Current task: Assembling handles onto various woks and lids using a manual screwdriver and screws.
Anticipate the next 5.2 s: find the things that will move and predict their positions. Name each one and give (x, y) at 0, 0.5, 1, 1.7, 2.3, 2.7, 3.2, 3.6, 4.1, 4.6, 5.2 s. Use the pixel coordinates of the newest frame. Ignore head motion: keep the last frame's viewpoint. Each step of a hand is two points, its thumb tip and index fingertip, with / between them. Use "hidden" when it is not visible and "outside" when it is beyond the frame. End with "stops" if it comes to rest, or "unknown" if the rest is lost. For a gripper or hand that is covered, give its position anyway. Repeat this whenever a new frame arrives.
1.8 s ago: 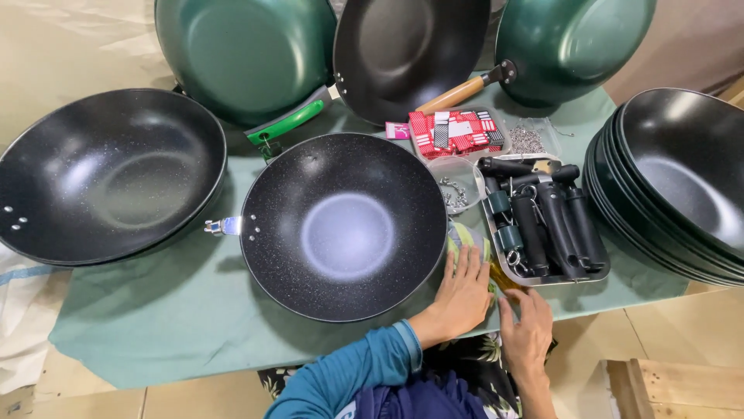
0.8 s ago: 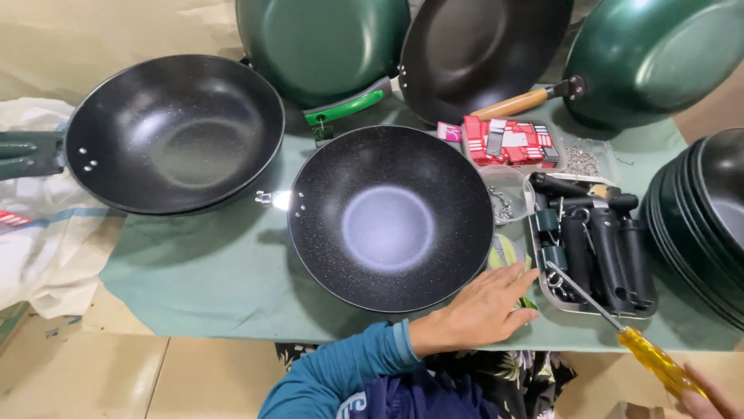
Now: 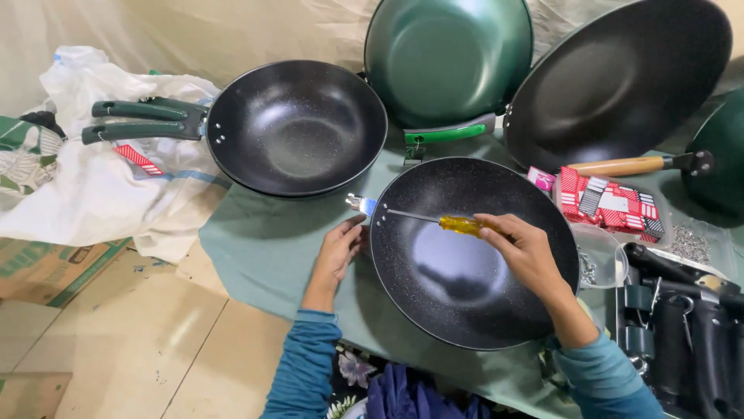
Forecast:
left hand: (360, 229)/(363, 220) (377, 218)/(379, 213) (374, 220)/(372, 220) (374, 223)/(370, 222) (374, 225)/(369, 224) stops
right hand: (484, 229)/(477, 216) (479, 224)/(474, 212) (475, 231)/(469, 219) (483, 229)/(480, 211) (490, 227)/(485, 214) (491, 231)/(487, 217) (490, 232)/(487, 221) stops

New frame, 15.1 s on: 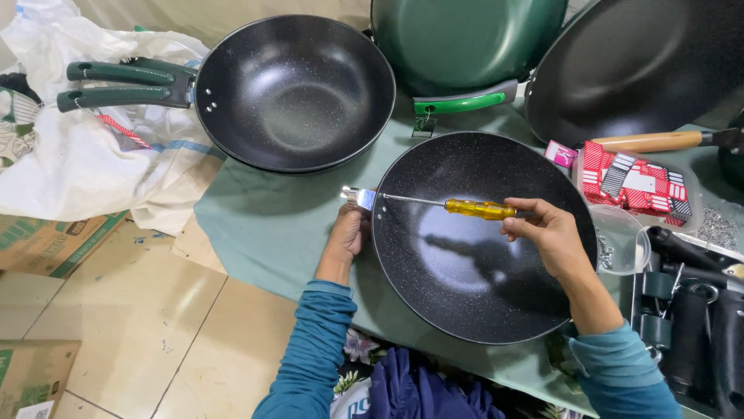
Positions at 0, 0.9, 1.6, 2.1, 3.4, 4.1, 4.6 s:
left hand: (381, 206)/(380, 192) (384, 205)/(382, 193) (382, 207)/(381, 194) (381, 205)/(380, 194) (380, 201)/(378, 195) (381, 201)/(380, 195) (380, 223)/(379, 217)

